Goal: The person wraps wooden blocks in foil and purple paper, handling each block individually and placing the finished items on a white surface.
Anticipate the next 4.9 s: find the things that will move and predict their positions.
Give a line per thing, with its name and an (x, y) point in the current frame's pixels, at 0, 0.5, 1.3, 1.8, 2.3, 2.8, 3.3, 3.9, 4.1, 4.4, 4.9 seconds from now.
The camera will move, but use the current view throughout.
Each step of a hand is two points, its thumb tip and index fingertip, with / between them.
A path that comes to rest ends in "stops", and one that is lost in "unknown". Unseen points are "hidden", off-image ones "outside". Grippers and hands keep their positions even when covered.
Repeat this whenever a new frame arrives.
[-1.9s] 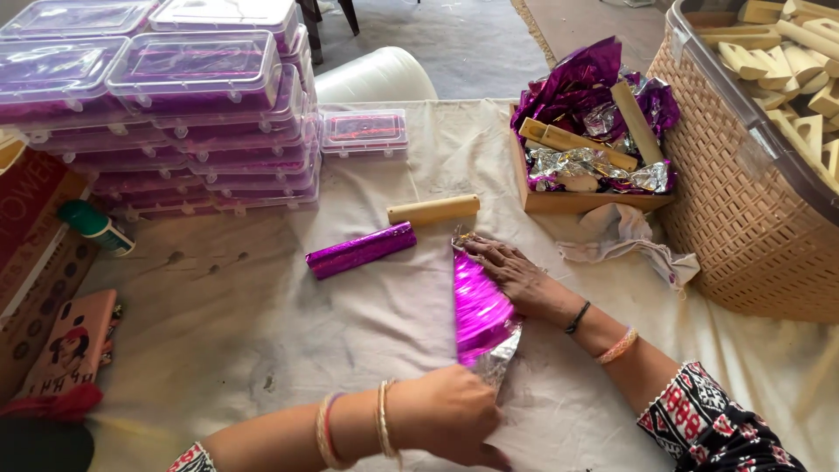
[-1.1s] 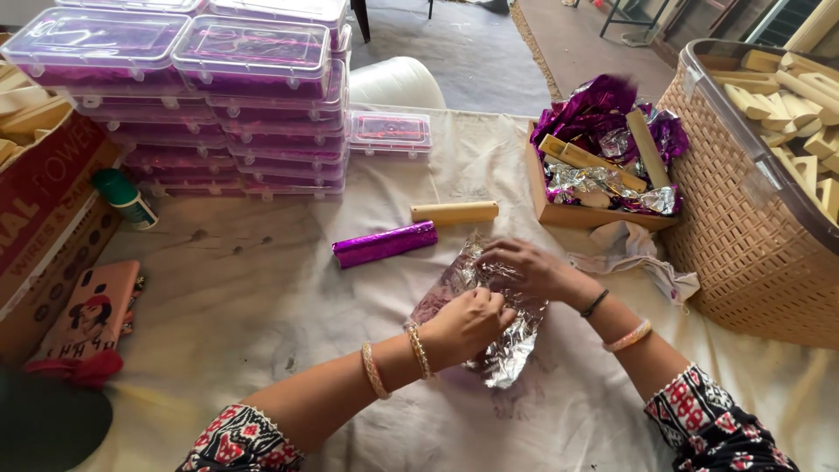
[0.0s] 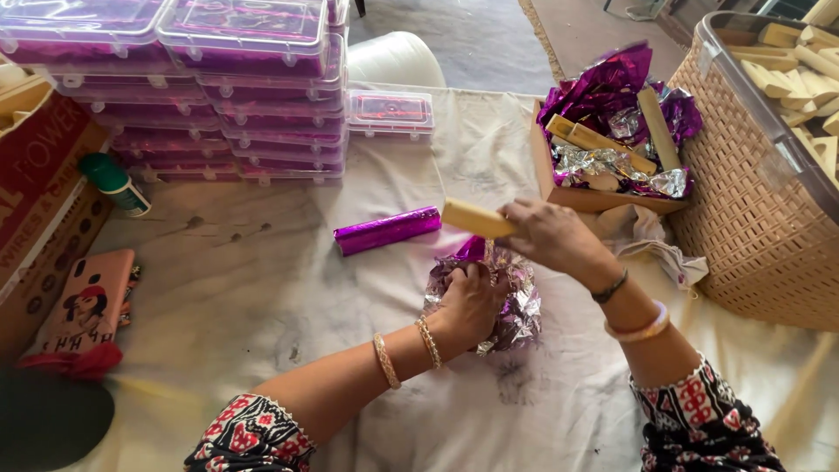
purple and silver foil sheet: (492, 291) (492, 277) (492, 288) (485, 291) (490, 266) (481, 302) (480, 251) (477, 291) (480, 289) (482, 287) (478, 275)
wooden block: (485, 222) (530, 251) (481, 254) (491, 261) stops
left hand: (489, 310)/(500, 275) (487, 306)/(499, 267) (478, 298)/(484, 279) (451, 274)/(463, 240) (446, 274)/(450, 249) (441, 279)/(453, 246) (513, 323)/(537, 301) (533, 426)/(561, 414) (526, 423)/(558, 412) (525, 419)/(551, 414) (525, 395)/(533, 383)
right hand: (498, 241)/(510, 217) (550, 270)/(542, 242) (499, 270)/(498, 245) (513, 279)/(501, 244) (524, 278)/(512, 246) (510, 231)/(513, 201) (508, 240)/(507, 225) (510, 239)/(502, 214) (511, 224)/(509, 208) (507, 244)/(507, 233) (515, 261)/(517, 239)

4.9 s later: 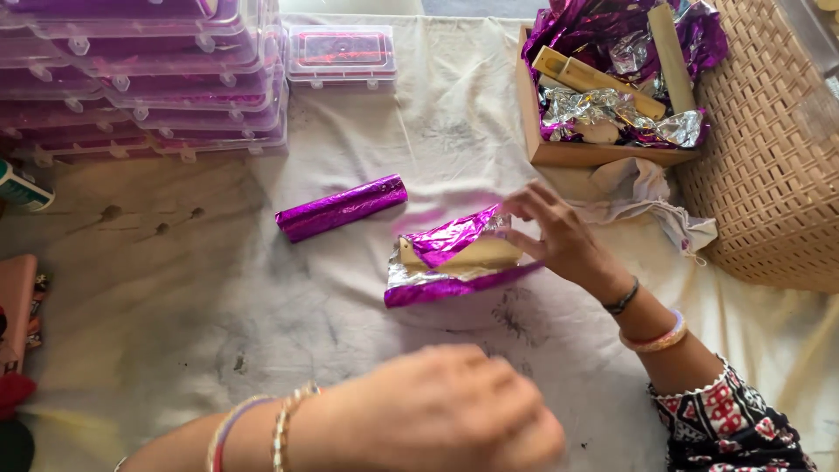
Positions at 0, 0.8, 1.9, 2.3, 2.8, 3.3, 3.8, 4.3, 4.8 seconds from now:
purple and silver foil sheet: (456, 257) (466, 250) (464, 254) (467, 277) (461, 268) (465, 289) (461, 287) (462, 275) (466, 263)
wooden block: (465, 252) (478, 251) (465, 264) (476, 272) (480, 279) hidden hidden hidden hidden
left hand: (505, 427)/(514, 413) (467, 316)/(455, 304) (467, 326)/(454, 320) (431, 277)/(447, 229) (430, 280)/(462, 215) (441, 274)/(450, 261) (425, 283)/(430, 276) (420, 273)/(426, 267) (406, 259)/(414, 257)
right hand: (498, 238)/(500, 213) (484, 271)/(480, 233) (485, 285)/(475, 244) (495, 231)/(505, 196) (505, 250)/(499, 240) (496, 303)/(493, 298) (504, 289)/(501, 278) (516, 272)/(496, 262) (509, 263)/(508, 251)

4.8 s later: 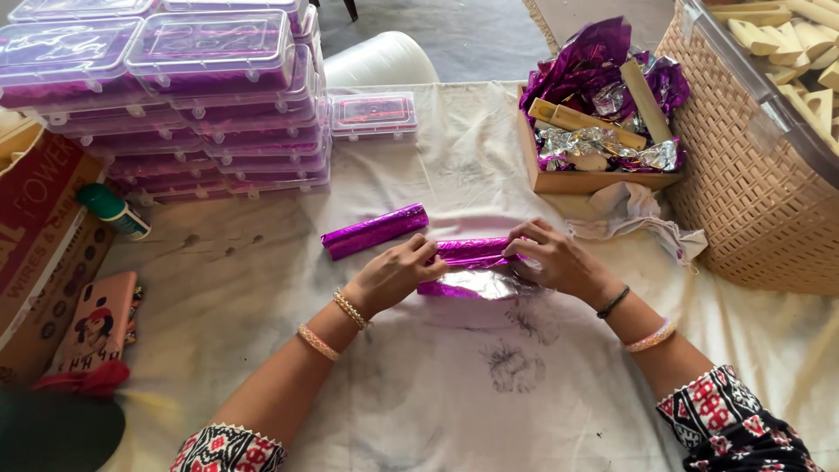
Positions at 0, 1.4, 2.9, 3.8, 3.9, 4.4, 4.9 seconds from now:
purple and silver foil sheet: (475, 267) (476, 276) (472, 276) stops
left hand: (424, 267)/(430, 264) (447, 258)/(438, 244) (427, 270)/(431, 252) (417, 283)/(432, 270) (428, 274)/(433, 262) (449, 281)/(473, 269) (447, 286)/(474, 268)
right hand: (512, 266)/(509, 254) (513, 268)/(510, 256) (517, 259)/(514, 246) (528, 277)/(517, 270) (527, 279)/(517, 271) (500, 335)/(489, 300) (492, 353)/(484, 329)

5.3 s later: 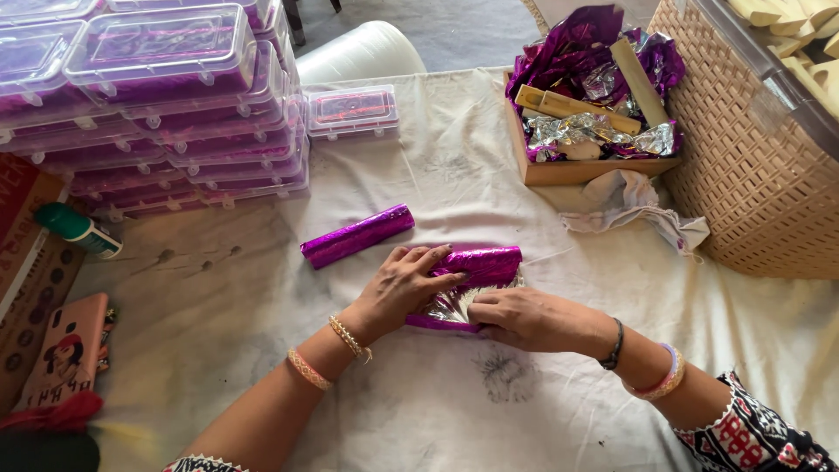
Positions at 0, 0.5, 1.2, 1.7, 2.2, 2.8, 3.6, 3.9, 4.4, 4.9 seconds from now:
right hand: (483, 336)/(482, 323) (479, 341)/(482, 328) (481, 347)/(478, 334) (480, 347)/(476, 333) (478, 346)/(473, 333) (478, 345)/(473, 331) (476, 343)/(473, 329) (480, 349)/(475, 336) (488, 324)/(488, 315) (503, 368)/(490, 340)

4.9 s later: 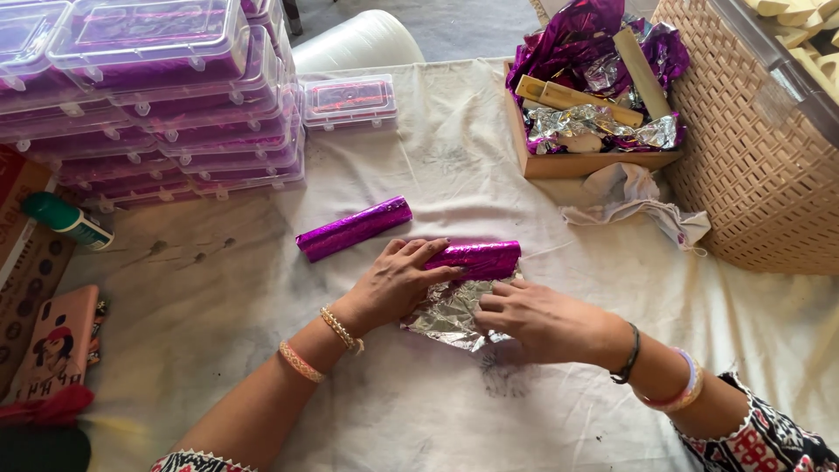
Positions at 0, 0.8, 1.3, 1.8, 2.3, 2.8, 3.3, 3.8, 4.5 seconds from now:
purple and silver foil sheet: (465, 285) (467, 266) (468, 257) (460, 254) (460, 249) (461, 251) (461, 258) (460, 260) (468, 262)
left hand: (435, 288)/(462, 268) (431, 305)/(451, 265) (426, 271)/(443, 251) (419, 250)/(419, 242) (416, 249)/(409, 224) (413, 251)/(408, 227) (425, 255)/(423, 254) (420, 256)/(417, 246) (446, 285)/(447, 258)
right hand: (502, 364)/(489, 335) (502, 239)/(504, 222) (496, 250)/(496, 237) (492, 245)/(500, 231) (496, 241)/(503, 217) (500, 242)/(511, 213) (501, 244)/(490, 238) (500, 249)/(484, 250) (504, 251)/(492, 250)

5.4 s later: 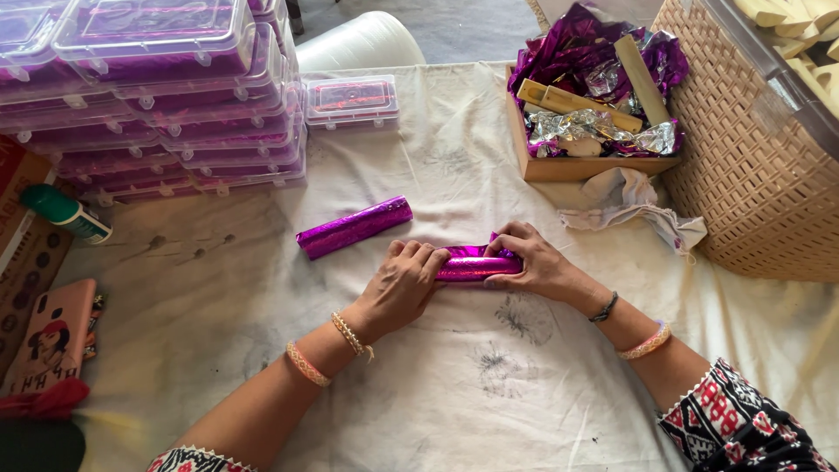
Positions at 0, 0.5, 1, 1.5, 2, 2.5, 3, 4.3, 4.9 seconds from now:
purple and silver foil sheet: (472, 266) (473, 266) (471, 262) (470, 252) (467, 248) (472, 250) (481, 255) (484, 260) (480, 250)
right hand: (487, 286)/(491, 259) (488, 287)/(491, 257) (492, 283)/(497, 252) (495, 267)/(500, 241) (502, 258)/(516, 234) (491, 270)/(485, 245) (490, 270)/(489, 257) (492, 276)/(486, 256) (484, 279)/(481, 267)

